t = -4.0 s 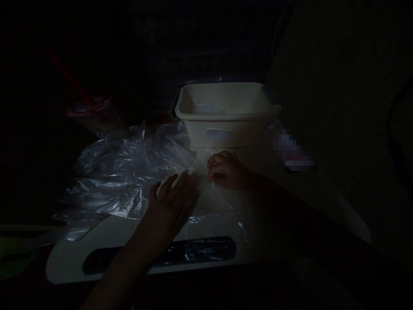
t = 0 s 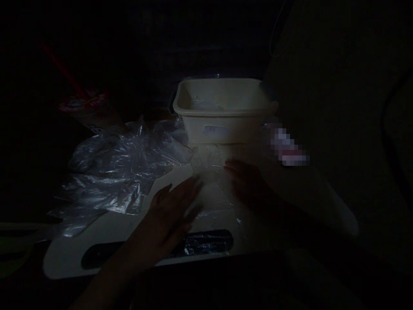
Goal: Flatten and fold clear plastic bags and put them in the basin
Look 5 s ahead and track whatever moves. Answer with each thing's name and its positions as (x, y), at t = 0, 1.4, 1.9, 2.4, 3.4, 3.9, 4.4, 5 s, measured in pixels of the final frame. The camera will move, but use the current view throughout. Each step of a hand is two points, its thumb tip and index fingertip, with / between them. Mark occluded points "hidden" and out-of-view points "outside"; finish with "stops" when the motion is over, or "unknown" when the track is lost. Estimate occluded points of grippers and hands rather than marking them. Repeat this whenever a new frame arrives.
clear plastic bag: (212, 202) (218, 209) (218, 214) (219, 222) (216, 215) stops
left hand: (189, 224)/(198, 195) (195, 237)/(203, 210) (197, 235)/(209, 222) (193, 233)/(201, 221) (189, 231)/(197, 223) (184, 227)/(192, 225) (185, 226)/(193, 219) (185, 225)/(190, 223)
right hand: (233, 190)/(225, 171) (257, 238)/(246, 234) (256, 235)/(246, 221) unknown

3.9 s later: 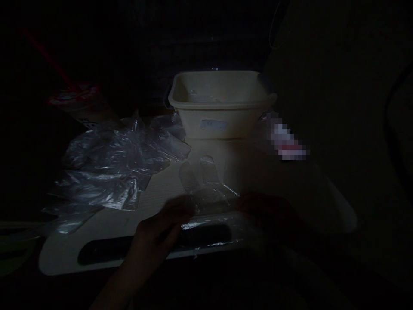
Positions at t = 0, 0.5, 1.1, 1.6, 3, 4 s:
clear plastic bag: (212, 208) (213, 209) (213, 211) (215, 211) (213, 202) (214, 196)
left hand: (181, 222)/(189, 220) (182, 221)/(190, 214) (182, 220)/(187, 218) (182, 221)/(188, 215) (184, 207)/(190, 185) (187, 194)/(180, 185)
right hand: (246, 213)/(238, 216) (252, 207)/(243, 211) (254, 206)/(243, 207) (253, 206)/(243, 206) (242, 197)/(234, 178) (240, 191)/(235, 176)

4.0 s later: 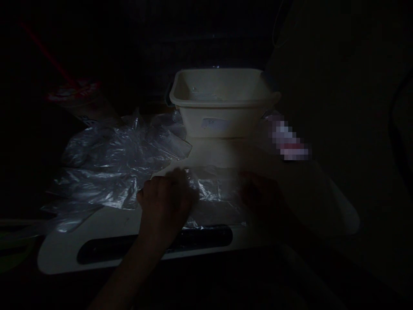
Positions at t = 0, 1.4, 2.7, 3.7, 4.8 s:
left hand: (188, 193)/(180, 184) (211, 206)/(206, 181) (212, 209)/(203, 181) (214, 209)/(203, 180) (213, 231)/(225, 218)
right hand: (241, 191)/(236, 176) (214, 211)/(220, 180) (214, 212)/(220, 181) (226, 204)/(226, 174) (243, 196)/(242, 166)

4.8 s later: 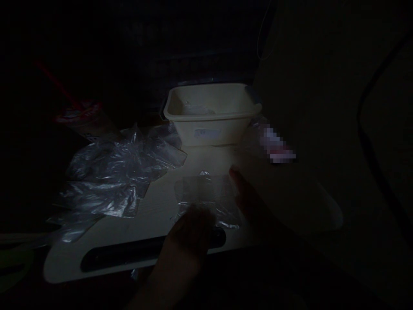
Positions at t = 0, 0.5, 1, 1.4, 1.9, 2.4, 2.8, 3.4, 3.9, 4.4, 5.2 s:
clear plastic bag: (206, 200) (203, 206) (205, 219) (205, 219) (207, 215) (209, 217) (213, 204) (213, 205) (209, 199) (206, 199) (214, 197)
left hand: (207, 233)/(217, 220) (186, 200)/(184, 208) (199, 208)/(203, 201) (198, 204)/(202, 198) (194, 201)/(197, 196) (185, 210)/(189, 211) (190, 199)/(195, 180) (193, 215)/(198, 191) (198, 209)/(195, 185) (199, 209)/(197, 187) unknown

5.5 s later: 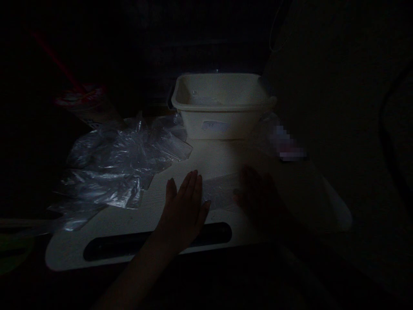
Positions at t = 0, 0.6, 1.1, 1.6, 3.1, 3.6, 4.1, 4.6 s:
clear plastic bag: (219, 192) (220, 192) (222, 192) (226, 194) (220, 176) (220, 173) (222, 176) (219, 180)
right hand: (236, 194)/(236, 176) (239, 189)/(245, 169) (258, 182)/(258, 165) (256, 185)/(255, 166) (227, 170)/(229, 177) (227, 172)/(238, 186) (232, 172)/(238, 180) (238, 162)/(229, 165)

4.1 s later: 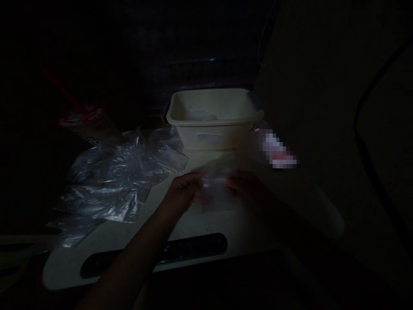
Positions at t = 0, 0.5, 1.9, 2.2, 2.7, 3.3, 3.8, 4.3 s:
clear plastic bag: (216, 187) (214, 191) (210, 192) (212, 190) (212, 188) (209, 168) stops
left hand: (205, 184)/(208, 184) (199, 185)/(204, 185) (208, 205)/(209, 183) (196, 189)/(200, 175) (204, 178)/(205, 171) (201, 166)/(198, 170) (202, 167)/(195, 170) (199, 166)/(198, 165)
right hand: (226, 182)/(231, 191) (232, 173)/(224, 175) (206, 210)/(206, 183) (221, 184)/(216, 175) (217, 178)/(219, 180) (216, 170)/(215, 168) (217, 164)/(218, 170) (218, 166)/(218, 167)

